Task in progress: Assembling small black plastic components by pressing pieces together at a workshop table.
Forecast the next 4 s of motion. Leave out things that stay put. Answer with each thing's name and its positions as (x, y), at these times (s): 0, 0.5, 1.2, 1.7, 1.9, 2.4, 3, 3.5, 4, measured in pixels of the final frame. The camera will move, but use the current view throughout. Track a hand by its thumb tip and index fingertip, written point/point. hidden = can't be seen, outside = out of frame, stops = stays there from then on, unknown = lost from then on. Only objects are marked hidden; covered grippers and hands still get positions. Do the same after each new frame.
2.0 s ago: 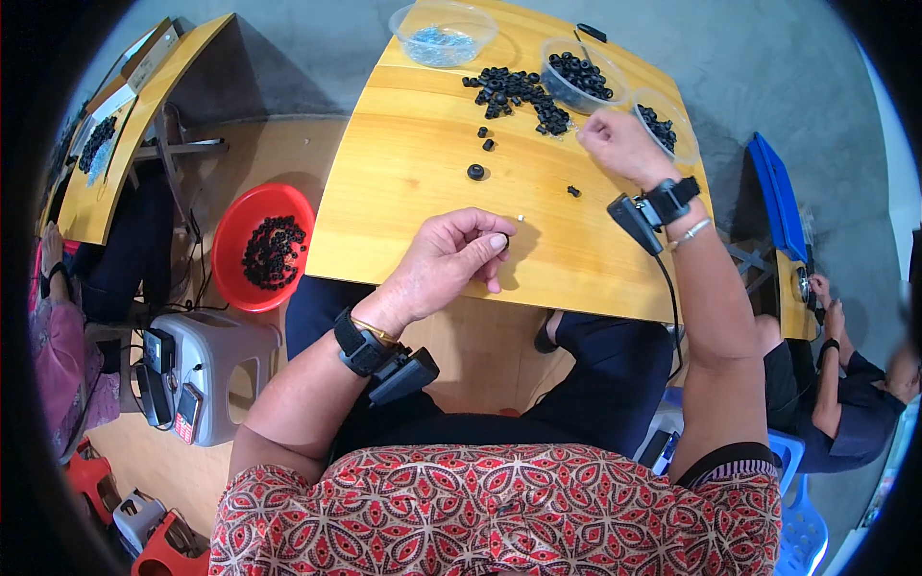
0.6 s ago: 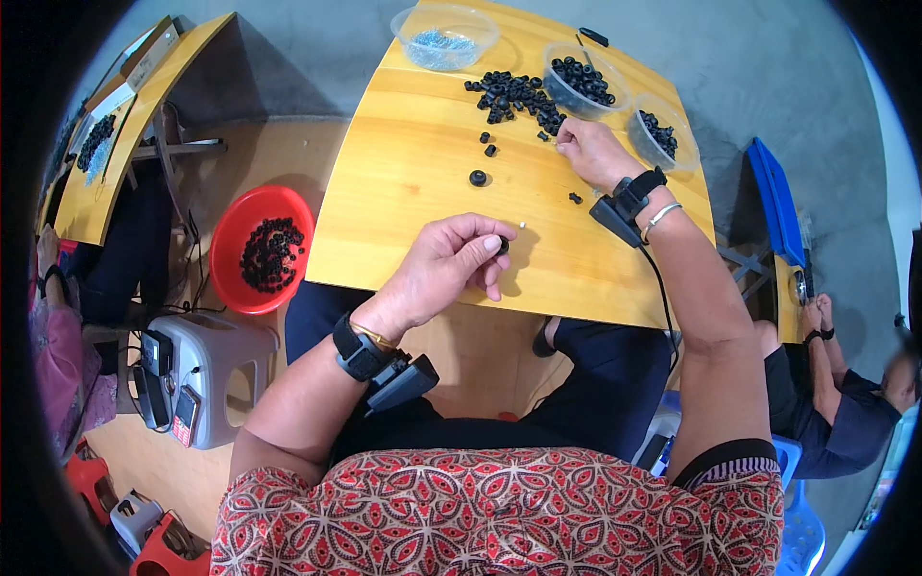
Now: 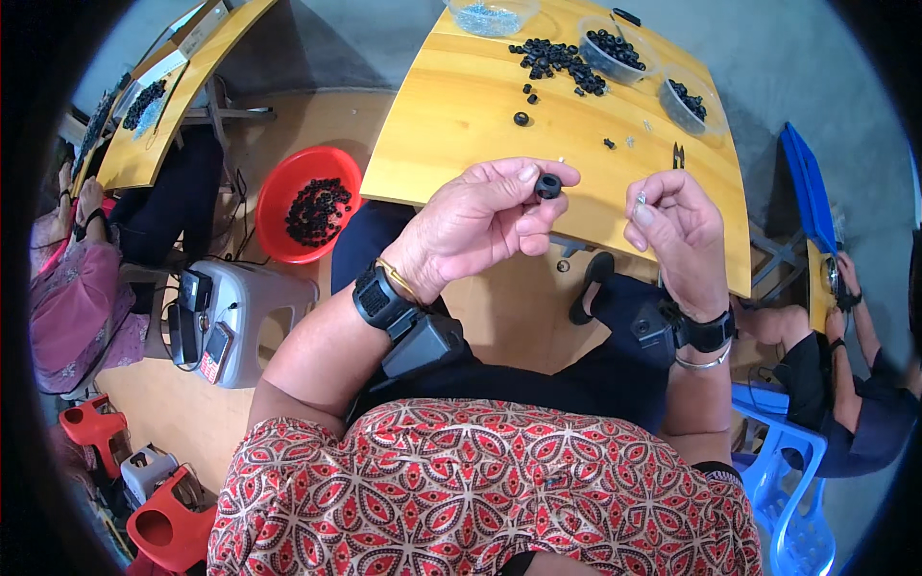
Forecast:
round black plastic cap: (547, 186) (566, 239) (551, 233) (549, 237) (550, 233) (549, 226) (549, 239) (552, 254) (559, 252)
small black plastic plunger: (624, 151) (664, 266) (652, 270) (637, 265) (636, 260) (627, 259) (626, 258) hidden hidden
small metal spring: (640, 199) (622, 251) (608, 253) (595, 252) (593, 250) (586, 248) (584, 250) (566, 256) (562, 253)
left hand: (535, 164)/(574, 173) (547, 234)/(581, 216) (530, 235)/(570, 204) (533, 233)/(564, 209) (535, 223)/(561, 215) (549, 240)/(569, 196) (554, 258)/(571, 171) (538, 258)/(594, 189) (550, 266)/(571, 167)
right hand: (636, 211)/(640, 195) (624, 262)/(632, 253) (613, 262)/(626, 253) (601, 263)/(612, 251) (600, 258)/(611, 247) (593, 258)/(604, 246) (593, 259)/(602, 249) (581, 261)/(589, 253) (592, 243)/(601, 234)

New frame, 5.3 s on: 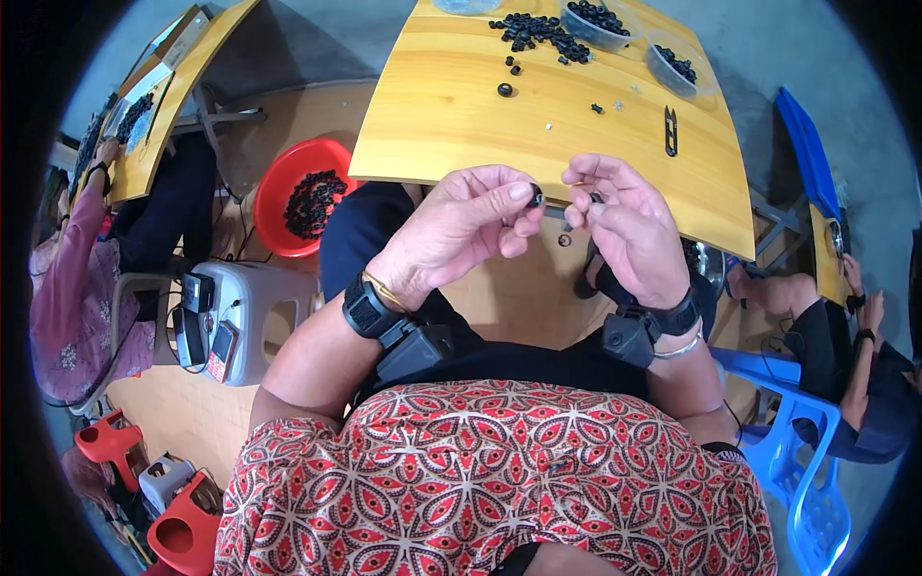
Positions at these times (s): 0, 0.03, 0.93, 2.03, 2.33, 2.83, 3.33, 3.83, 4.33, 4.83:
round black plastic cap: (533, 194) (532, 195) (557, 198) (561, 208) (546, 191) (549, 199) (549, 204) (549, 208) stops
small black plastic plunger: (595, 199) (597, 198) (602, 193) (579, 196) (609, 188) (570, 207) (563, 209) (557, 213) stops
small metal spring: (537, 197) (537, 198) (560, 202) (551, 194) (549, 191) hidden hidden hidden hidden hidden
left hand: (522, 186)/(536, 196) (521, 183)/(533, 194) (543, 186)/(563, 184) (547, 200)/(569, 191) (532, 187)/(555, 181) (536, 195)/(553, 191) (538, 201)/(551, 197) (544, 204)/(547, 205) (542, 202)/(550, 202) (543, 211)/(551, 206)
right hand: (591, 201)/(575, 167) (599, 194)/(581, 163) (611, 201)/(581, 169) (577, 206)/(572, 183) (606, 198)/(590, 176) (577, 214)/(579, 203) (570, 214)/(574, 206) (562, 219)/(569, 213) (565, 217)/(570, 223) (555, 224)/(568, 230)

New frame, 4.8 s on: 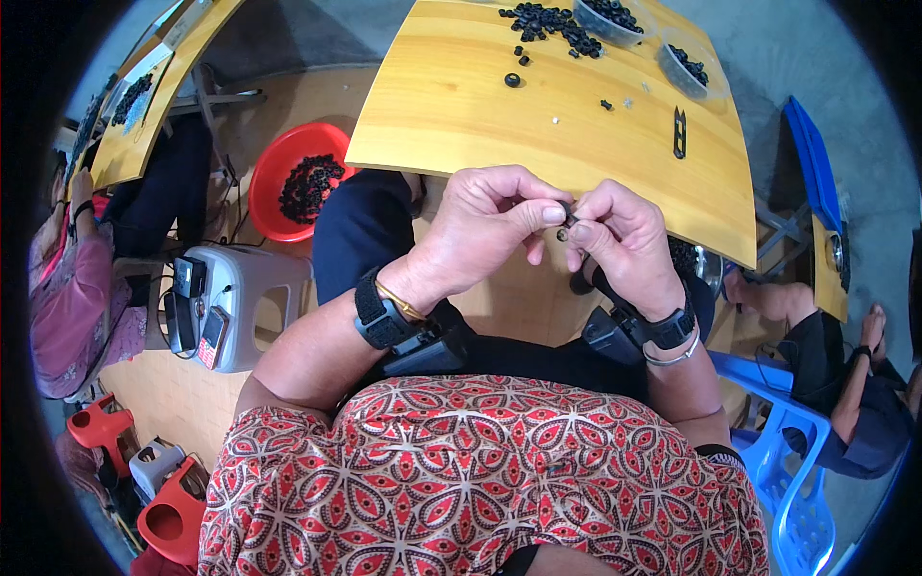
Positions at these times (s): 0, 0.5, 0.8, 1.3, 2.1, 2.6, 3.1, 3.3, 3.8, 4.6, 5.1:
round black plastic cap: (563, 212) (564, 212) (563, 211) (561, 205) (583, 206) (585, 197) (606, 191) (632, 188) (615, 228) (608, 212) (622, 227)
left hand: (556, 209)/(566, 204) (560, 206)/(558, 207) (559, 204)/(559, 203) (560, 213)/(569, 195) (575, 209)/(542, 119) (576, 197)/(542, 106) (580, 197)/(559, 97) (564, 217)/(568, 113) (641, 313)/(639, 218) (629, 295)/(640, 187) (650, 295)/(634, 249)
right hand: (568, 224)/(582, 231) (571, 226)/(584, 234) (572, 222)/(583, 231) (567, 224)/(582, 222) (587, 223)/(551, 179) (581, 210)/(558, 170) (612, 213)/(573, 169) (620, 207)/(603, 166) (582, 255)/(592, 203) (573, 229)/(582, 196) (605, 259)/(590, 203)

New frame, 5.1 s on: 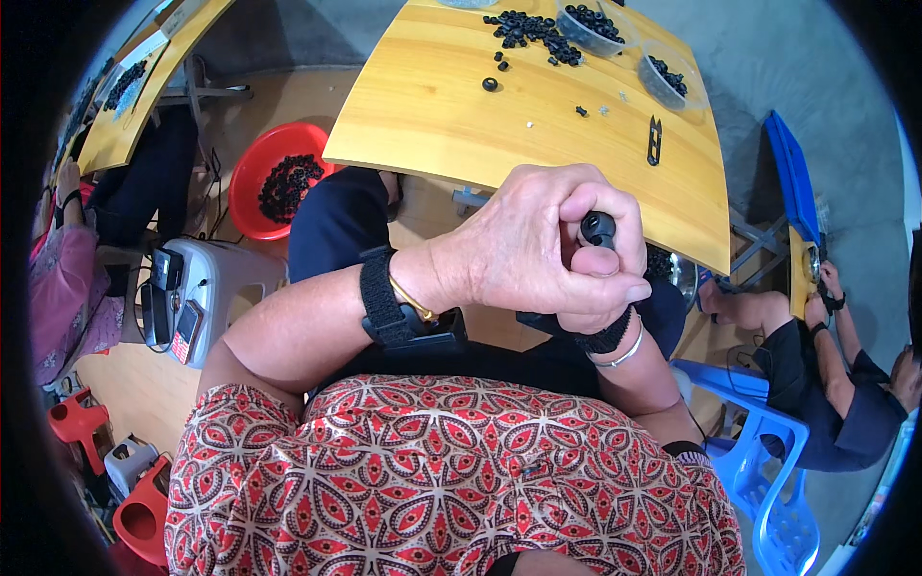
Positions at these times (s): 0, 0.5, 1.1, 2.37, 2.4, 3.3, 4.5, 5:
round black plastic cap: (598, 226) (609, 216) (591, 169) (637, 153) (637, 152) (626, 108) (560, 156) (558, 162)
left hand: (626, 297)/(610, 250) (630, 271)/(613, 234) (564, 152)/(562, 188) (665, 224)/(654, 130) (673, 216)/(659, 138) (618, 106)/(631, 116) (554, 163)/(556, 149) (552, 168)/(553, 158)
right hand: (580, 256)/(566, 202) (595, 235)/(582, 199) (559, 175)/(576, 150) (606, 154)/(604, 130) (604, 148)/(605, 127) (663, 96)/(605, 95) (567, 149)/(571, 150) (565, 160)/(569, 162)

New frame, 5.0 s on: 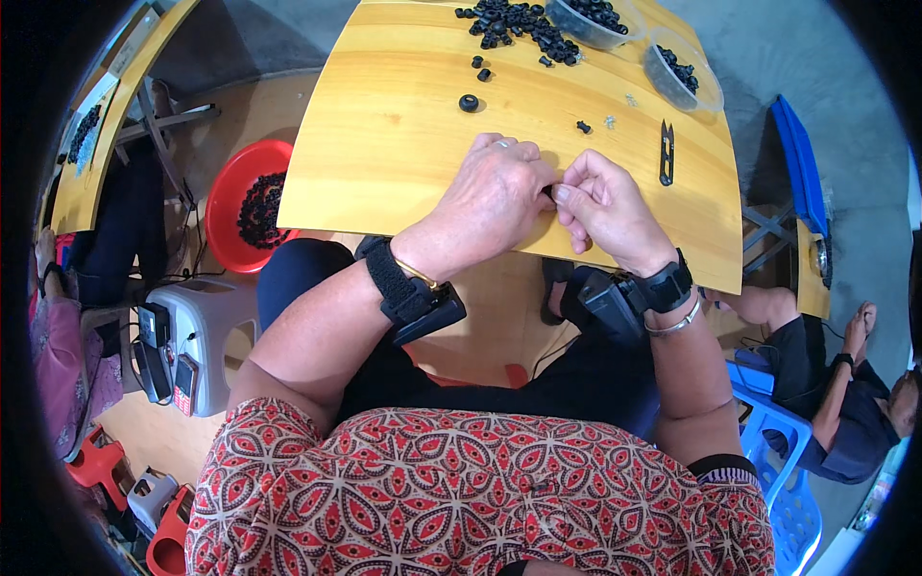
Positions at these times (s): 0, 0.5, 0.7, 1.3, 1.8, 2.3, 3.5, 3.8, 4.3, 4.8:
round black plastic cap: (549, 192) (550, 176) (550, 175) (541, 167) (544, 173) hidden (583, 185) (572, 154) (585, 160) (584, 180)
small black plastic plunger: hidden hidden hidden hidden hidden hidden hidden (582, 163) (595, 166) (599, 183)
left hand: (543, 199)/(544, 188) (543, 187)/(543, 177) (542, 181)/(540, 176) (535, 175)/(536, 168) (538, 180)/(538, 173) (547, 189)/(547, 179) (567, 160)/(584, 181) (548, 140)/(569, 159) (572, 151)/(585, 164) (561, 158)/(582, 179)
right hand: (557, 188)/(562, 189) (555, 177)/(557, 177) (555, 174)/(556, 179) (548, 164)/(549, 169) (548, 173)/(558, 176) (552, 178)/(570, 184) (592, 175)/(581, 163) (598, 174)/(598, 163) (591, 172)/(594, 167) (604, 189)/(614, 172)

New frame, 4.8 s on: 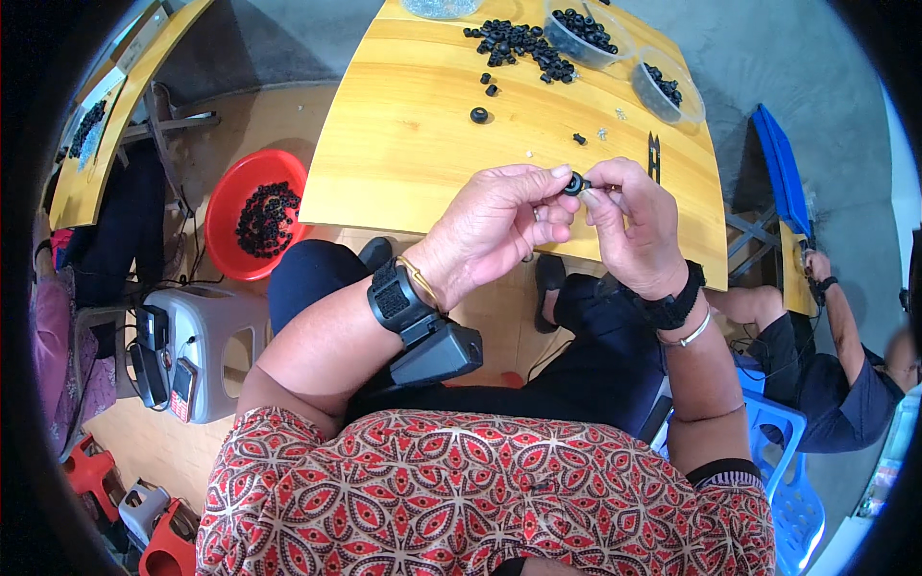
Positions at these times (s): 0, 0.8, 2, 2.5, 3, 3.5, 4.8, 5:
round black plastic cap: (572, 183) (711, 89) hidden hidden hidden hidden hidden hidden
round black plastic cap: (478, 115) (478, 115) (478, 115) (486, 116) (487, 126) (533, 160) (531, 143) (534, 144)
small black plastic plunger: (491, 89) (491, 89) hidden hidden hidden hidden (647, 115) hidden
small metal spring: (601, 134) (601, 134) (601, 134) (601, 134) (615, 126) (628, 118) (619, 109) (621, 111)
left hand: (552, 163)/(571, 182) (548, 164)/(559, 175) (526, 163)/(549, 177) (489, 125)/(483, 106) (485, 140)/(479, 124) (530, 146)/(546, 145) (524, 130)/(542, 138) (526, 131)/(544, 139)
right hand: (589, 190)/(598, 175) (705, 98)/(710, 91) (583, 62)/(583, 68) (634, 137)/(633, 144) (599, 135)/(611, 136) (635, 113)/(639, 125) (619, 113)/(622, 118) (623, 114)/(621, 121)

